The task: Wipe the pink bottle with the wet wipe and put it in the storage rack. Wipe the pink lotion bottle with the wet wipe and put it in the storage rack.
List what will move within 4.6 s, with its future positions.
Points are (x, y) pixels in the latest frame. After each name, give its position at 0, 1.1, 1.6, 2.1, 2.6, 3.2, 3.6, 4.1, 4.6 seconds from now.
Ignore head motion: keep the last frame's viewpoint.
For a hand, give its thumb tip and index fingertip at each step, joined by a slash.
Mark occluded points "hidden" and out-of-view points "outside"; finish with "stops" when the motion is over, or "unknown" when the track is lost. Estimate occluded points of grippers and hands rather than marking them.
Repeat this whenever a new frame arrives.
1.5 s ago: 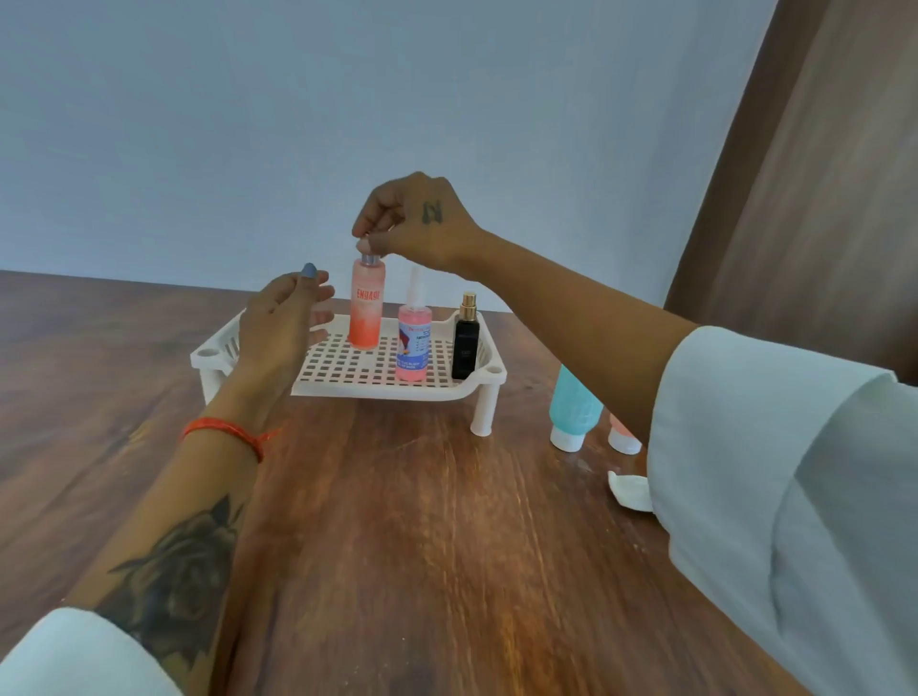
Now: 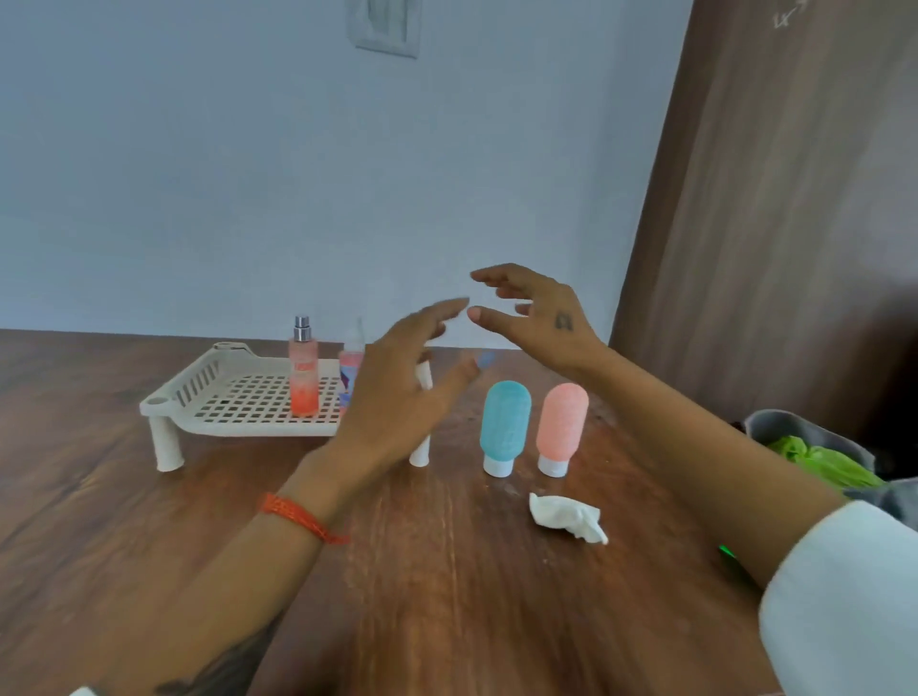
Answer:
pink lotion bottle with white cap: (561, 428) (529, 482) (505, 499) (505, 498) (508, 488) (498, 492) (505, 493) (509, 490) (501, 488)
crumpled white wet wipe: (568, 517) (568, 517) (568, 517) (553, 455) (497, 423) (479, 436) (486, 431) (521, 421) (502, 442)
left hand: (488, 352)/(470, 295) (541, 549)/(519, 428) (527, 558)/(505, 429) (530, 553)/(507, 424) (530, 541)/(514, 420) (520, 543)/(508, 423) (526, 549)/(512, 422) (530, 545)/(514, 423) (523, 541)/(508, 424)
right hand: (471, 304)/(474, 272) (531, 464)/(528, 420) (535, 453)/(533, 416) (560, 460)/(553, 460) (519, 465)/(511, 418) (509, 454)/(495, 426) (519, 454)/(506, 423) (541, 436)/(537, 409) (520, 456)/(517, 440)

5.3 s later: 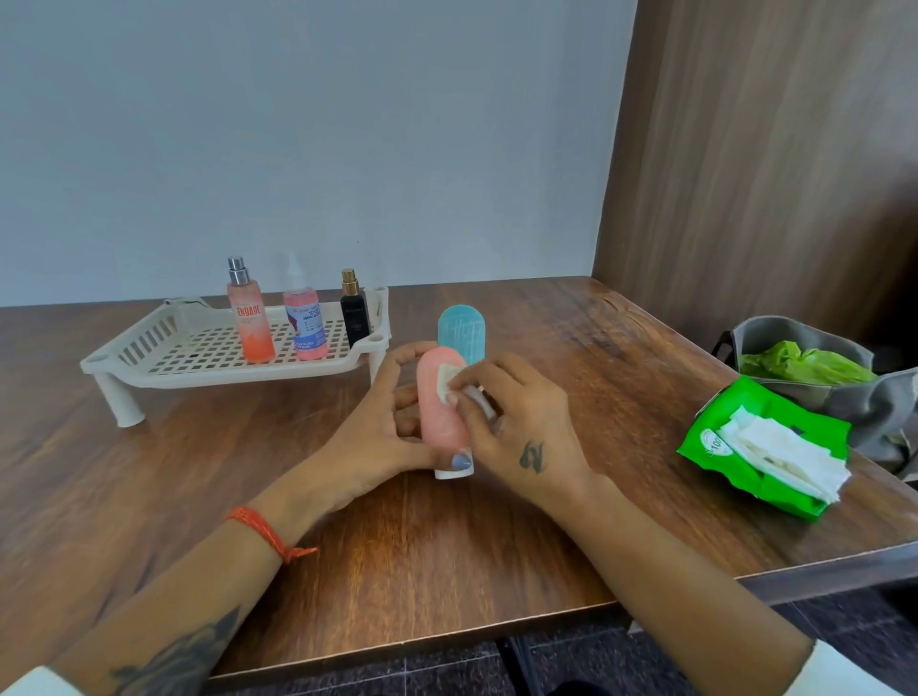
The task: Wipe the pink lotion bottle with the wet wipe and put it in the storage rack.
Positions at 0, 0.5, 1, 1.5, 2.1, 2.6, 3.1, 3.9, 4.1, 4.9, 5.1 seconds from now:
pink lotion bottle with white cap: (442, 412) (439, 392) (448, 412) (445, 409) (446, 409) (449, 412) (453, 397) (447, 393) (449, 416) stops
crumpled white wet wipe: (449, 383) (433, 423) (458, 369) (479, 442) (479, 438) (444, 367) (448, 422) (428, 435) (419, 368) (418, 363) (438, 350)
right hand: (458, 394)/(458, 384) (454, 429)/(441, 423) (478, 374)/(465, 348) (470, 428)/(461, 424) (480, 433)/(470, 424) (451, 383)/(447, 363) (456, 421)/(451, 400) (443, 435)/(431, 424) (448, 379)/(428, 364) (458, 373)/(434, 362) (476, 359)/(451, 346)

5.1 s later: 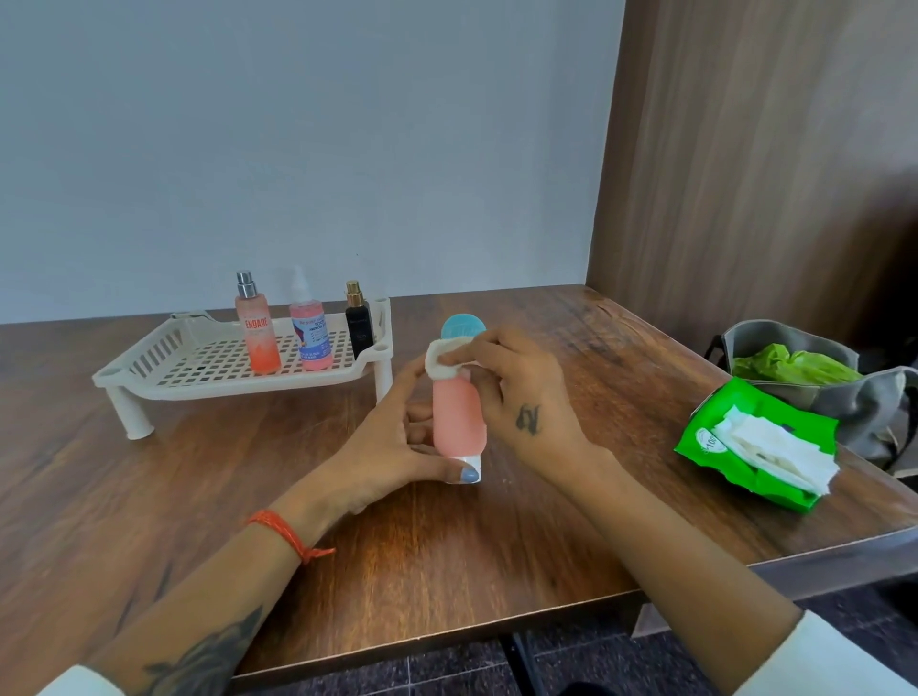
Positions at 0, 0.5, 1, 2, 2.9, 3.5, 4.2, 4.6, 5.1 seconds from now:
pink lotion bottle with white cap: (458, 416) (458, 416) (455, 419) (453, 395) (455, 402) (456, 408) (457, 416) (455, 420) (456, 401)
crumpled white wet wipe: (445, 357) (493, 423) (450, 355) (433, 433) (451, 435) (453, 440) (483, 430) (439, 366) (435, 437)
right hand: (480, 365)/(455, 353) (488, 413)/(490, 405) (468, 403)/(450, 365) (470, 466)/(437, 450) (494, 433)/(455, 433) (491, 444)/(454, 441) (491, 445)/(485, 431) (468, 393)/(443, 366) (479, 468)/(443, 453)

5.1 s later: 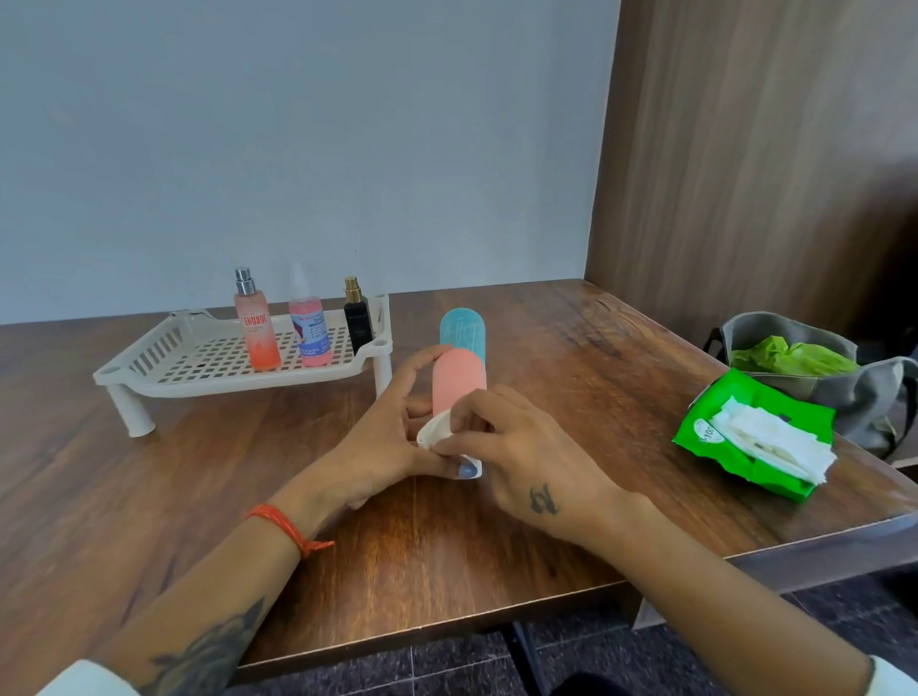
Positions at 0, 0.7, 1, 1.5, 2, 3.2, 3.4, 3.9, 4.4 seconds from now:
pink lotion bottle with white cap: (455, 395) (466, 413) (465, 412) (448, 413) (449, 412) (449, 415) (450, 415) (447, 414) (440, 413)
crumpled white wet wipe: (435, 431) (496, 402) (488, 397) (483, 383) (463, 375) (451, 374) (464, 371) (466, 394) (457, 418)
left hand: (472, 472)/(457, 346) (492, 471)/(463, 343) (476, 464)/(456, 342) (475, 463)/(447, 332) (475, 466)/(457, 341) (473, 469)/(456, 342) (474, 472)/(458, 341) (475, 474)/(457, 340) (477, 487)/(457, 341)
right hand: (479, 460)/(443, 446) (504, 413)/(499, 393) (507, 402)/(490, 365) (503, 387)/(475, 349) (470, 385)/(460, 358) (463, 388)/(456, 352) (475, 379)/(473, 347) (469, 395)/(467, 372) (466, 425)/(466, 417)

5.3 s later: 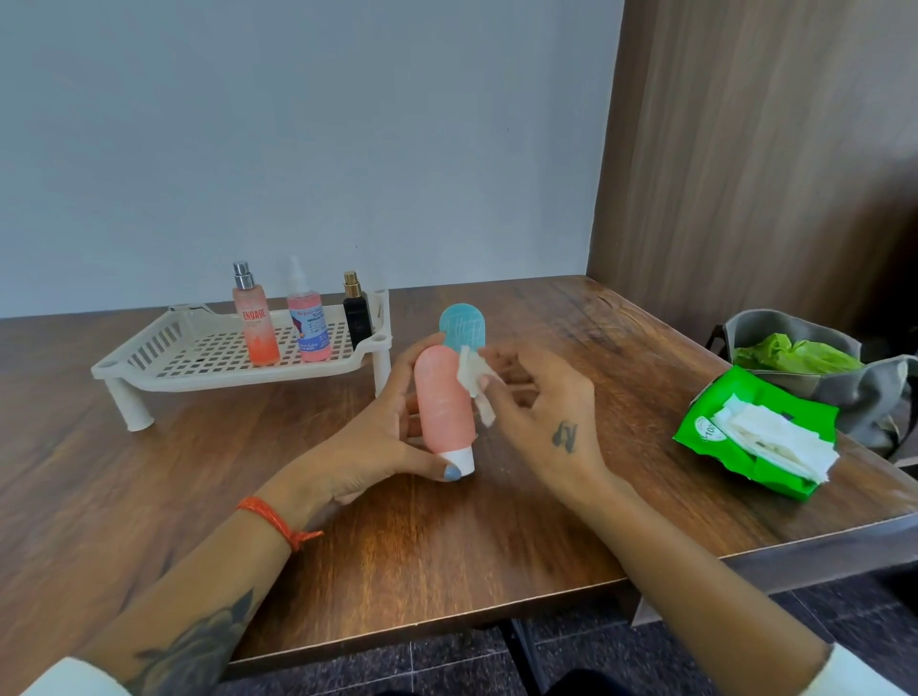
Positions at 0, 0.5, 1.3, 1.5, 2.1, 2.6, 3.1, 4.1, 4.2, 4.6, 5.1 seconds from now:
crumpled white wet wipe: (475, 379) (468, 404) (450, 413) (453, 427) (427, 427) (433, 362) (448, 431) (425, 352) (435, 351) (467, 368) (424, 364)
left hand: (471, 476)/(454, 332) (470, 477)/(461, 335) (466, 474)/(458, 336) (467, 478)/(460, 337) (462, 476)/(458, 340) (466, 473)/(450, 340) (463, 476)/(459, 342) (461, 479)/(455, 350) (460, 473)/(451, 343) (469, 470)/(458, 339) (460, 473)/(462, 364)
right hand: (486, 374)/(482, 352) (480, 412)/(465, 408) (479, 458)/(450, 427) (475, 426)/(449, 415) (474, 460)/(431, 437) (448, 355)/(440, 327) (463, 435)/(448, 425) (443, 362)/(428, 348) (449, 350)/(439, 333) (472, 360)/(468, 360) (425, 393)/(396, 353)

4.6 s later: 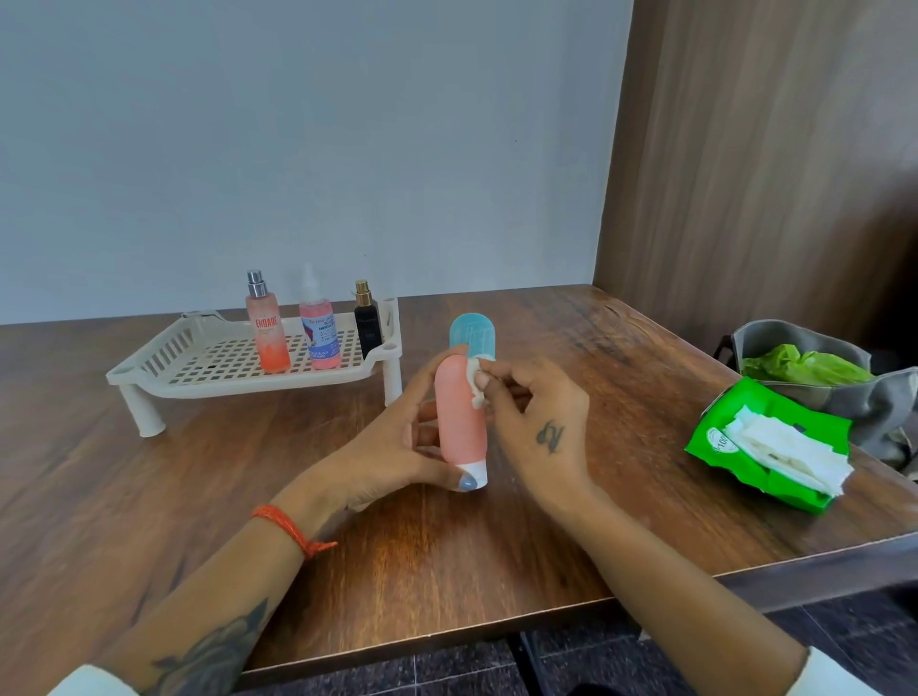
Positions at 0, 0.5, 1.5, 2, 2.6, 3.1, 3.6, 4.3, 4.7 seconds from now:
crumpled white wet wipe: (479, 377) (437, 373) (459, 358) (435, 388) (479, 361) (442, 419) (433, 375) (492, 445) (439, 372)
left hand: (480, 480)/(470, 348) (471, 482)/(473, 373) (473, 481)/(472, 352) (471, 482)/(473, 362) (478, 483)/(470, 351) (471, 486)/(474, 352) (475, 487)/(465, 366) (477, 487)/(471, 348) (471, 485)/(464, 358)
right hand: (483, 370)/(480, 369) (437, 402)/(409, 362) (471, 372)/(460, 346) (450, 423)/(436, 387) (484, 372)/(493, 338) (478, 455)/(442, 423) (455, 386)/(436, 368) (518, 453)/(497, 450) (466, 394)/(444, 368)

